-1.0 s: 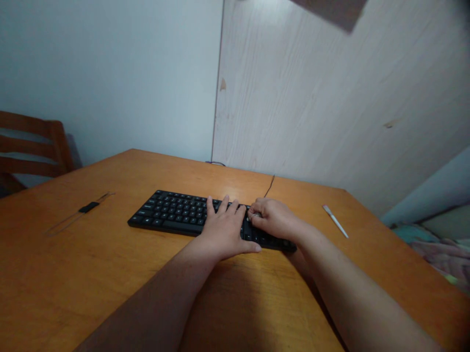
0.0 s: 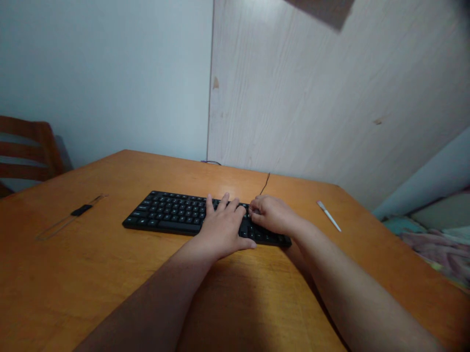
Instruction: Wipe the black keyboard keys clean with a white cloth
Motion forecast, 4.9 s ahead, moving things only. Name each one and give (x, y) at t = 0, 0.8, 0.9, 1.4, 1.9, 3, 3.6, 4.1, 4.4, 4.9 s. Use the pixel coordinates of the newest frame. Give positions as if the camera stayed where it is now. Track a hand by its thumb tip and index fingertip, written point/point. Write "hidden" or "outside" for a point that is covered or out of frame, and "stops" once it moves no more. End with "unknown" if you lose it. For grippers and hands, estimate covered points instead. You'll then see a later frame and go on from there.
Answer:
small white cloth: (256, 211) (260, 212) (260, 211) (259, 218) (257, 220) (257, 224) (254, 226) (263, 224) (256, 227) (264, 224)
right hand: (255, 215)/(254, 217) (260, 214)/(258, 216) (260, 214)/(258, 216) (261, 224)/(259, 226) (260, 227)/(259, 229) (261, 233)/(259, 234) (254, 235)/(253, 235) (268, 234)/(266, 234) (260, 236)/(259, 236) (269, 233)/(265, 233)

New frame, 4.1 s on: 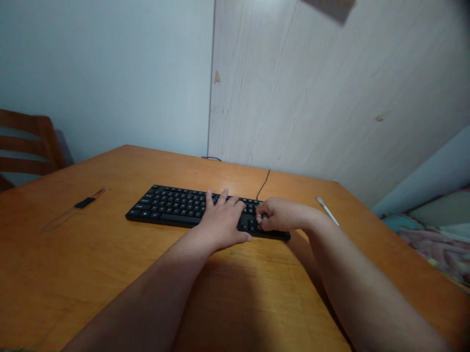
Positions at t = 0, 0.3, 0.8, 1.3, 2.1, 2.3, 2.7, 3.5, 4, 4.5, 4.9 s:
small white cloth: (262, 218) (256, 220) (263, 218) (262, 215) (270, 196) (263, 199) (268, 197) (269, 197) (264, 198) (264, 198) (268, 198)
right hand: (267, 227)/(265, 228) (259, 229)/(258, 230) (268, 227)/(264, 227) (265, 221)/(262, 222) (267, 201)/(265, 202) (264, 203)/(261, 205) (268, 202)/(268, 205) (268, 203)/(268, 205) (265, 201)/(264, 203) (265, 202)/(264, 204) (269, 204)/(267, 205)

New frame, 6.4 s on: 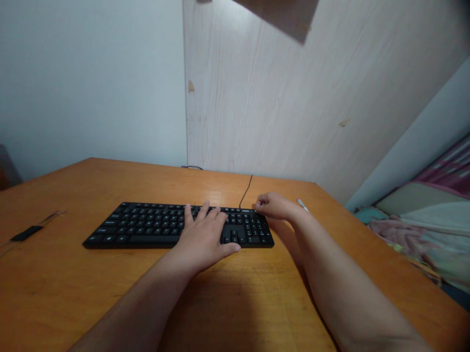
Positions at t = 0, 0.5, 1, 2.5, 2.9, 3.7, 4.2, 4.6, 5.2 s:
small white cloth: (261, 204) (258, 201) (241, 214) (252, 216) (252, 216) (250, 215) (253, 217) stops
left hand: (239, 247)/(227, 221) (239, 246)/(228, 222) (229, 203)/(229, 219) (263, 271)/(259, 256) (256, 261)/(256, 248) (257, 264)/(255, 250) (257, 267)/(255, 249) stops
right hand: (258, 211)/(258, 213) (255, 206)/(257, 208) (234, 208)/(233, 207) (250, 217)/(248, 218) (251, 216)/(249, 218) (250, 215)/(248, 218) (253, 219)/(250, 221) stops

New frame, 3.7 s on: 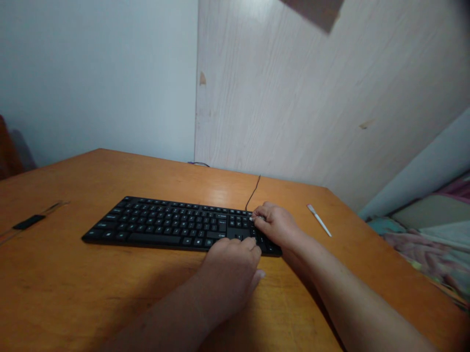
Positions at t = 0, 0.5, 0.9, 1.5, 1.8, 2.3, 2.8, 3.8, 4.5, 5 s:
small white cloth: (257, 218) (259, 221) (258, 222) (257, 223) (258, 224) (257, 223) (259, 229) (261, 234) stops
left hand: (262, 274)/(261, 258) (262, 277)/(261, 257) (262, 281)/(260, 258) (262, 281)/(262, 257) (262, 282)/(262, 255) (261, 282)/(261, 255) (261, 283)/(262, 256) (253, 262)/(249, 250) (252, 258)/(250, 250) (252, 257)/(251, 251)
right hand: (256, 219)/(254, 221) (260, 224)/(257, 225) (258, 226)/(255, 228) (257, 225)/(255, 227) (257, 226)/(255, 228) (257, 224)/(255, 226) (260, 232)/(257, 234) (263, 239)/(260, 242) stops

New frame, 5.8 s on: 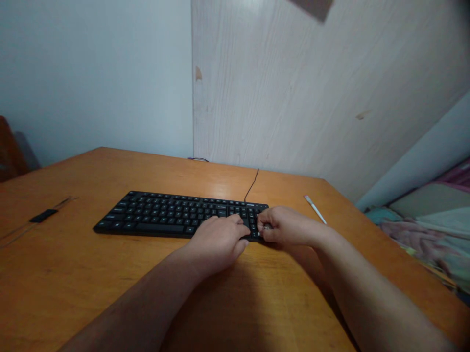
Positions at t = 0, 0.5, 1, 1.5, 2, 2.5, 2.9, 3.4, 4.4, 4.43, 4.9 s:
small white cloth: (264, 228) (271, 209) (262, 209) (262, 209) (266, 210) (263, 214) (264, 214) (264, 217) (266, 215) (266, 215) (264, 222)
left hand: (249, 242)/(248, 238) (250, 241)/(248, 238) (251, 240)/(255, 229) stops
right hand: (266, 234)/(264, 237) (270, 216)/(267, 217) (260, 210)/(257, 210) (260, 211)/(257, 212) (264, 214)/(261, 214) (262, 217)/(259, 218) (261, 216)/(259, 218) (266, 222)/(263, 223) (267, 222)/(264, 223) (267, 222)/(265, 224) (267, 228)/(265, 230)

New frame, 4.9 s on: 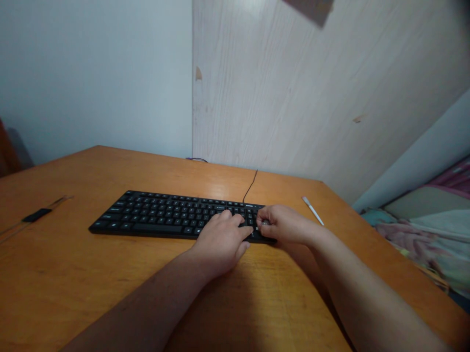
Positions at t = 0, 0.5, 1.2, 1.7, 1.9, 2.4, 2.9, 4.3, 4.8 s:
small white cloth: (263, 223) (263, 223) (263, 213) (263, 214) (264, 217) (269, 208) (267, 209) (271, 218) (271, 222)
right hand: (266, 229)/(263, 231) (266, 228)/(264, 231) (262, 217)/(261, 219) (262, 218)/(258, 219) (265, 224)/(262, 226) (266, 210)/(264, 212) (264, 212)/(263, 213) (272, 226)/(269, 228) (273, 230)/(270, 231)

